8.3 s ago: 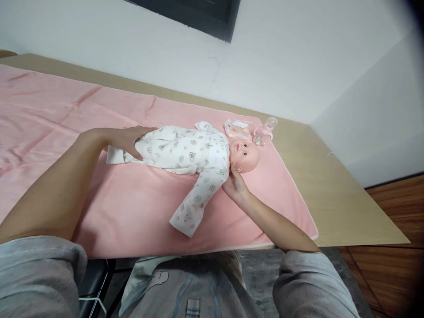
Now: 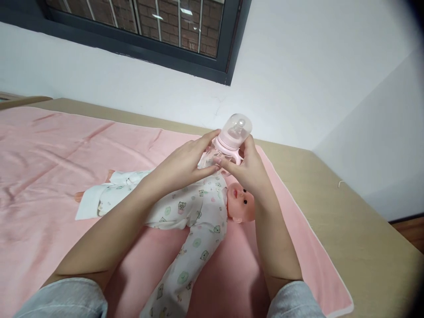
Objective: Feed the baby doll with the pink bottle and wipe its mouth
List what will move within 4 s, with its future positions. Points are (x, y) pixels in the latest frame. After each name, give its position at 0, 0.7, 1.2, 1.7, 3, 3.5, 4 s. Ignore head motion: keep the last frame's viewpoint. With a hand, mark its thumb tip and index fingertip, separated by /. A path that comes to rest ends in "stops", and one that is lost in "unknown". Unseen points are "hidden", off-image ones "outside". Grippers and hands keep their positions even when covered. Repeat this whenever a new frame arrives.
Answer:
pink baby bottle: (220, 154) (214, 158) (192, 141) (164, 143) (151, 154) stops
clear bottle cap: (238, 127) (232, 140) (273, 133) (260, 171) (259, 172) (260, 169) hidden
left hand: (221, 166)/(225, 133) (216, 166)/(223, 138) (191, 152)/(195, 132) (166, 151)/(163, 135) (146, 139)/(135, 112) (219, 154)/(218, 150) (244, 180)/(242, 186)
right hand: (216, 159)/(229, 132) (222, 149)/(243, 120) (265, 136)/(277, 125) (256, 169)/(266, 166) (270, 165)/(268, 168) (274, 164)/(265, 165) (250, 163)/(246, 170)

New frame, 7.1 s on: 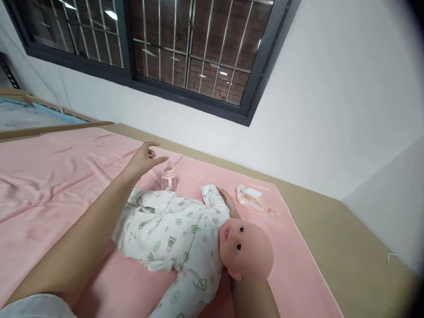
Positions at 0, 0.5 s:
left hand: (166, 159)/(160, 146) (171, 181)/(173, 171)

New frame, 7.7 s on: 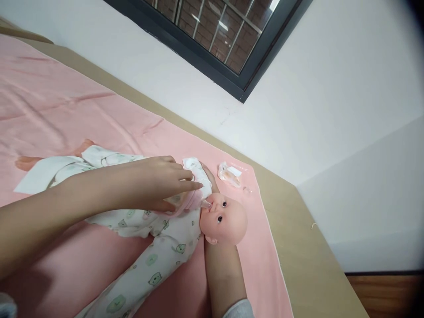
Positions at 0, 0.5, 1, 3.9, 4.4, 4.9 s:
baby doll in white printed onesie: (156, 212) (159, 202) (160, 203) hidden hidden (160, 208)
pink baby bottle: (185, 201) (171, 146) (144, 140) stops
left hand: (171, 202)/(199, 191) (166, 155)/(181, 139) (149, 144)/(150, 130) unknown
right hand: (210, 238)/(208, 232) (206, 235)/(202, 230) (202, 228)/(200, 224) unknown

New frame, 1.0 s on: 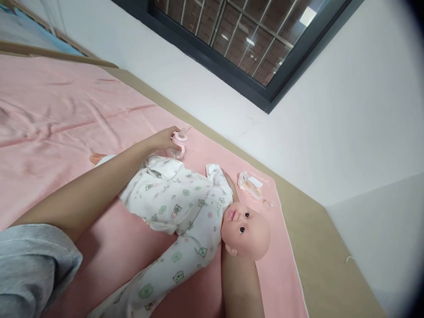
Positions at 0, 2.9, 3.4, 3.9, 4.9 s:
white wipe: (255, 182) (255, 182) (255, 182) (255, 182) (273, 180)

